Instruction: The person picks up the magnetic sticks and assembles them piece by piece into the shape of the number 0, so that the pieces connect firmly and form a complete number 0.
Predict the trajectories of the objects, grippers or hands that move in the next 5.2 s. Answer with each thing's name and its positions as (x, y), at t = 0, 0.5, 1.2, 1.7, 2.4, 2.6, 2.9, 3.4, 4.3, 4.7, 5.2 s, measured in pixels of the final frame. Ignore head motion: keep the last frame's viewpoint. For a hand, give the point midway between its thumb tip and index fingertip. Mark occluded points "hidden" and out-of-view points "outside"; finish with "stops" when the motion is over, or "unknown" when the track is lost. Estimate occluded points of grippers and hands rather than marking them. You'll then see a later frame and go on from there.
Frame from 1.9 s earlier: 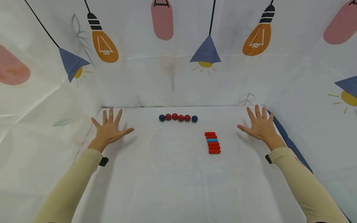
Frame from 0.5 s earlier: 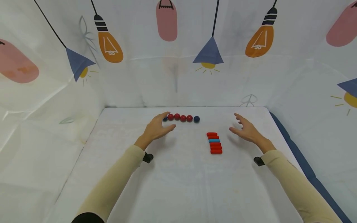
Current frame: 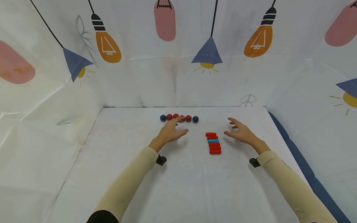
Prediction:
red magnetic stick: (211, 134) (211, 134) (211, 134) (211, 134) (212, 134) (211, 132) (207, 131) (201, 130) (187, 132) (184, 132) (183, 133)
left hand: (186, 125) (194, 131) (204, 133) (208, 135) (208, 136) (208, 134) (206, 131) (200, 130) (185, 132) (182, 132) (180, 133)
right hand: (228, 127) (225, 129) (217, 134) (216, 135) (215, 134) (214, 133) (212, 131) (205, 131) (190, 133) (187, 133) (185, 134)

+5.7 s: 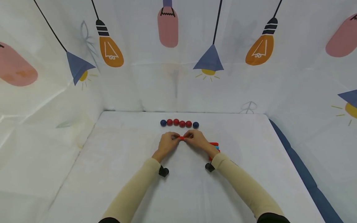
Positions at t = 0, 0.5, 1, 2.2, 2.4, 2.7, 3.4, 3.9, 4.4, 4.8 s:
right hand: (184, 139) (183, 139) (182, 139) (194, 123) (196, 121) (199, 122) (199, 126) stops

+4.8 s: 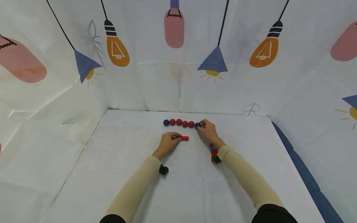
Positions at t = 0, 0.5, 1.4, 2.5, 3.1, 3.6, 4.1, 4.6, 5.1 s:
dark blue magnetic ball: (198, 126) (197, 127) (197, 129) (193, 138) stops
right hand: (200, 126) (199, 126) (199, 129) (194, 138) stops

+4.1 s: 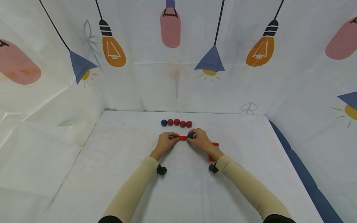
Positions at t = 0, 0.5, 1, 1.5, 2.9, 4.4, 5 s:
left hand: (179, 138) (179, 137) (176, 134) (167, 125) (164, 122) (161, 124) (164, 128)

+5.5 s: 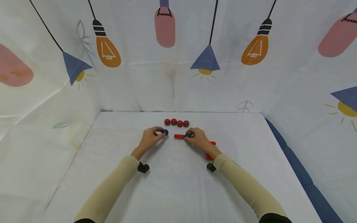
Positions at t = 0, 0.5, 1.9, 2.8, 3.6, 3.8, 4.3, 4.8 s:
dark blue magnetic ball: (165, 132) (169, 136) stops
red magnetic stick: (213, 143) (213, 143) (213, 143) (213, 143) (210, 141) (210, 140) (205, 138) (201, 138)
right hand: (185, 137) (185, 137) (190, 137) (212, 143) (212, 142) (213, 142) (207, 139) (204, 140)

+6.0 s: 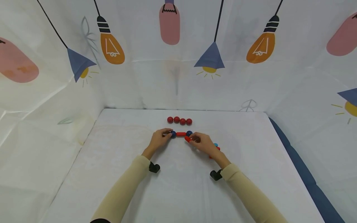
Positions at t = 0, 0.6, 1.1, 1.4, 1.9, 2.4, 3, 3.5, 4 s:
red magnetic stick: (189, 139) (182, 143) (180, 142) (178, 141) (177, 140) (177, 141) (175, 141) stops
right hand: (190, 142) (183, 144) (181, 144) (179, 143) (178, 141) (179, 144) (175, 144) stops

